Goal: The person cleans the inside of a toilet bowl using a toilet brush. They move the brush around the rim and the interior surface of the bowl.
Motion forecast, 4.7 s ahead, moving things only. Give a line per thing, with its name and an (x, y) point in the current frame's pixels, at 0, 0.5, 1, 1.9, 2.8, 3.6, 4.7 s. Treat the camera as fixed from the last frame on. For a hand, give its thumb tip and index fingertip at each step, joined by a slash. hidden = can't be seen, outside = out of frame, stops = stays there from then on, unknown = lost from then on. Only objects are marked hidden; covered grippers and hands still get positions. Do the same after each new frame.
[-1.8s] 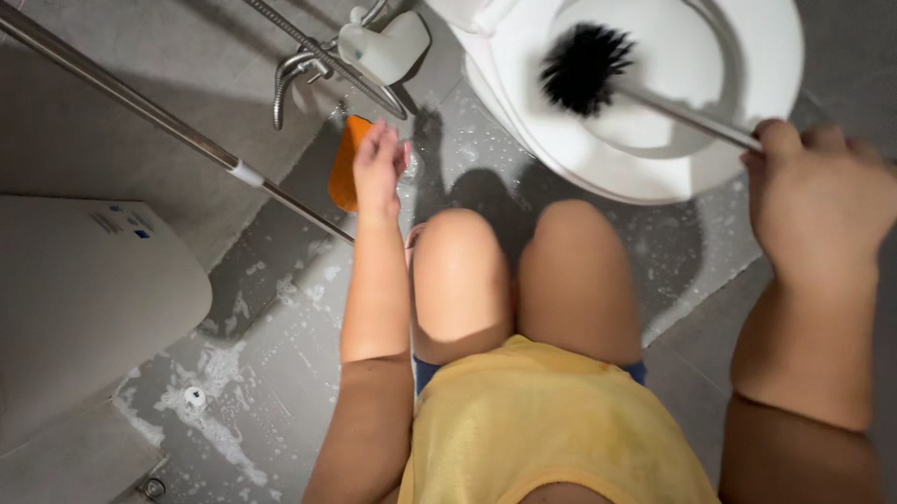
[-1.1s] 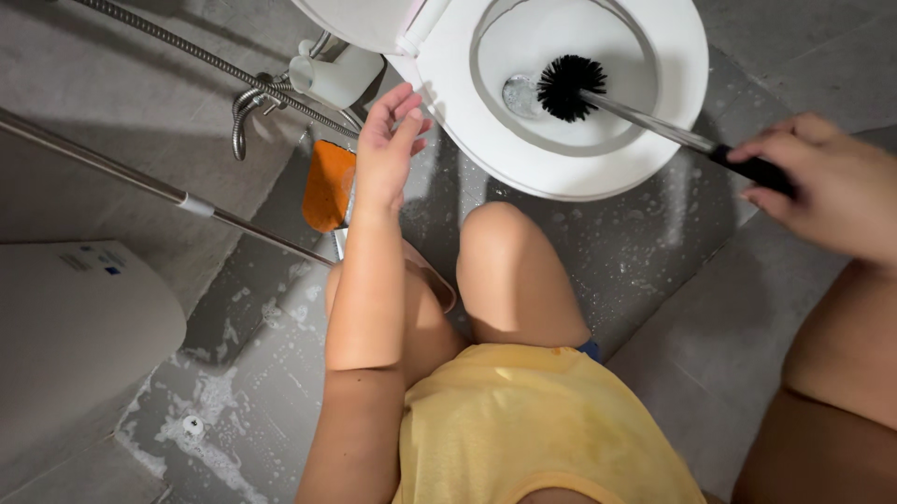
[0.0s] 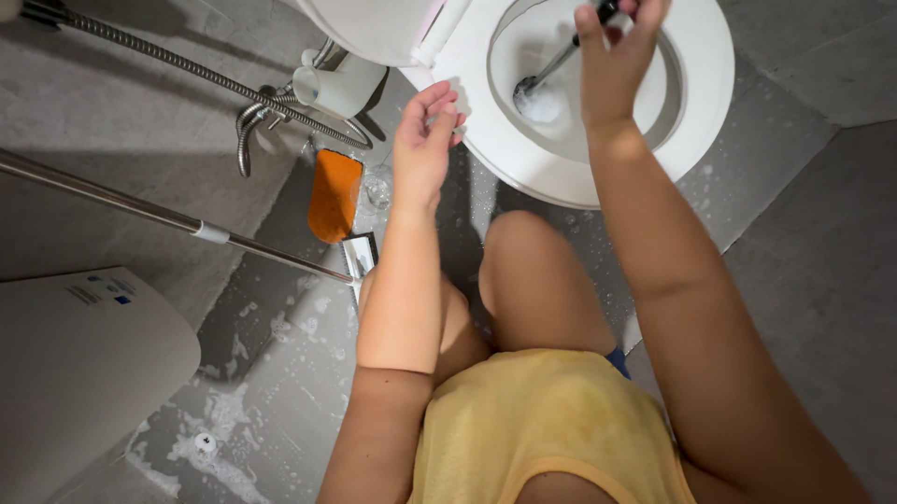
black toilet brush with metal handle: (561, 57) (551, 84) (581, 108) (594, 119) (607, 124) (607, 124) (611, 131)
right hand: (576, 12)/outside (584, 25)/(578, 60) (668, 82)/(649, 112) (673, 95)/(649, 123) (665, 103)/(656, 129) (668, 110)/(660, 147) (678, 137)/(672, 176)

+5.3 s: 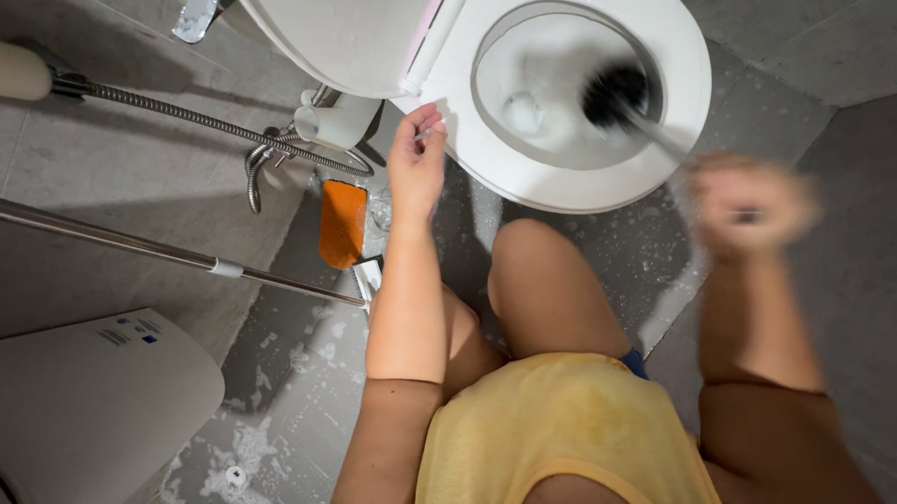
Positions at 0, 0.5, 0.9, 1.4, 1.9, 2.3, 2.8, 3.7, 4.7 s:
black toilet brush with metal handle: (659, 137) (627, 137) (603, 115) (683, 142) (601, 136) (557, 109) (565, 105) (563, 119) (571, 117)
right hand: (712, 187)/(717, 206) (699, 144)/(689, 176) (675, 89)/(658, 114) (745, 156)/(745, 193) (692, 137)/(680, 172) (579, 79)/(596, 109) (623, 58)/(618, 96) (612, 94)/(609, 121) (617, 97)/(614, 123)

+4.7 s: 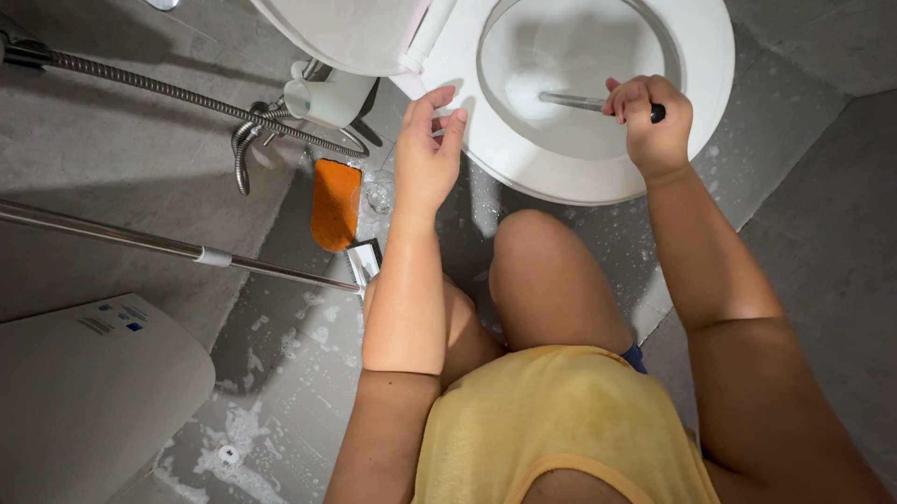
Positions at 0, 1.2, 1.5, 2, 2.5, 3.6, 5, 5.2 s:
black toilet brush with metal handle: (582, 102) (577, 113) (575, 114) (565, 99) (558, 99) (564, 87) (576, 96) (567, 93)
left hand: (462, 113)/(451, 91) (469, 111)/(457, 86) (471, 112)/(459, 87) (474, 112)/(462, 86) (479, 112)/(466, 88) stops
right hand: (633, 82)/(627, 111) (635, 135)/(622, 126) (642, 141)/(623, 122) (631, 126)/(616, 112) (618, 113)/(603, 97) (612, 97)/(612, 83) (633, 102)/(632, 105) (621, 113)/(623, 110)

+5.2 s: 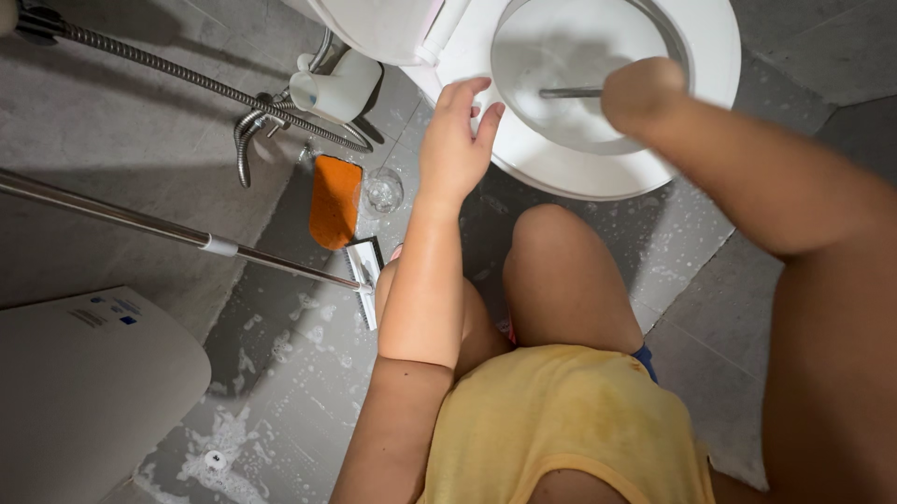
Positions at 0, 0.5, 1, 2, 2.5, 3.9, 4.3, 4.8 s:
black toilet brush with metal handle: (577, 92) (584, 87) (575, 85) (577, 90) (599, 87) (589, 94) (594, 102) (579, 107)
right hand: (630, 113)/(632, 110) (623, 95)/(614, 77) (619, 105)/(614, 93) (611, 94)/(611, 98) (644, 97)/(641, 99) (643, 116)/(631, 91) (666, 126)/(647, 83) (641, 128)/(634, 118)

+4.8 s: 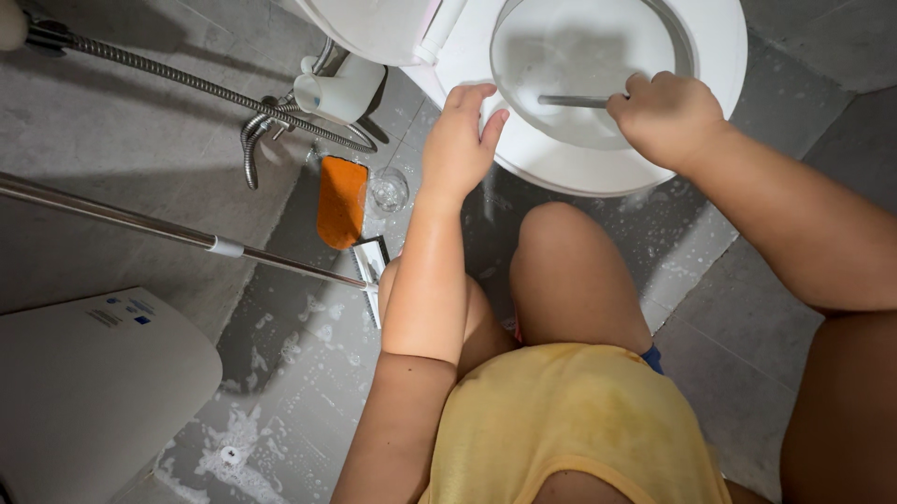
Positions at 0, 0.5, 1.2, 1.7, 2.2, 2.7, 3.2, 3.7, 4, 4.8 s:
black toilet brush with metal handle: (580, 102) (562, 74) (541, 53) (567, 39) (563, 37) (560, 35) (588, 43) (572, 60) (582, 56) (588, 32)
left hand: (504, 110)/(492, 86) (505, 109)/(493, 86) (498, 103)/(485, 82) (490, 106)/(478, 83) (498, 107)/(485, 84) (501, 107)/(489, 85) (505, 104)/(493, 79) (527, 104)/(517, 77) (527, 107)/(516, 78) (519, 108)/(509, 85)
right hand: (642, 121)/(635, 112) (606, 89)/(600, 82) (540, 19)/(545, 44) outside/(591, 8) unknown

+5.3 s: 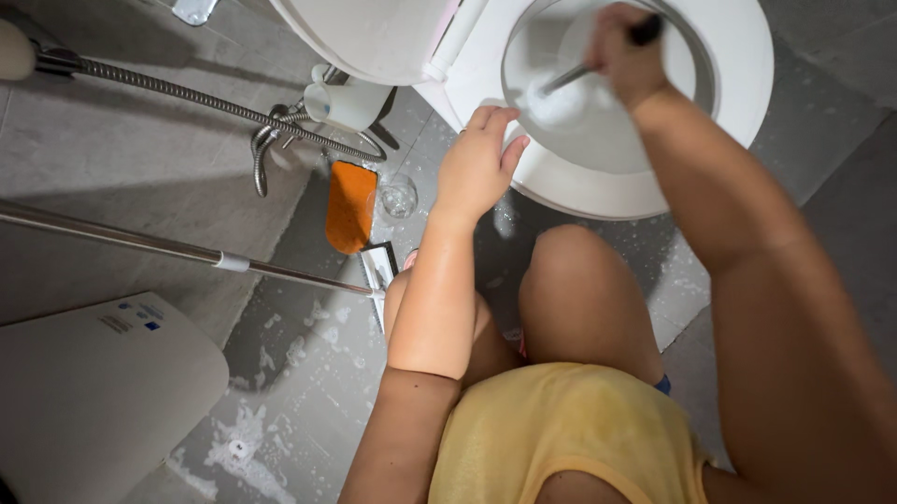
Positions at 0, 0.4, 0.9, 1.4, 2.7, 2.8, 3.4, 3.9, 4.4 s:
black toilet brush with metal handle: (572, 74) (594, 65) (587, 109) (587, 110) (590, 118) (590, 118) (588, 119) (595, 115) (604, 121)
right hand: (606, 10)/(598, 29) (637, 2)/(640, 53) (620, 84)/(627, 113) (604, 114)/(609, 122) (614, 134)/(617, 139) (611, 134)/(616, 140) (604, 162)/(621, 130) (633, 143)/(665, 140) (670, 136)/(674, 129)

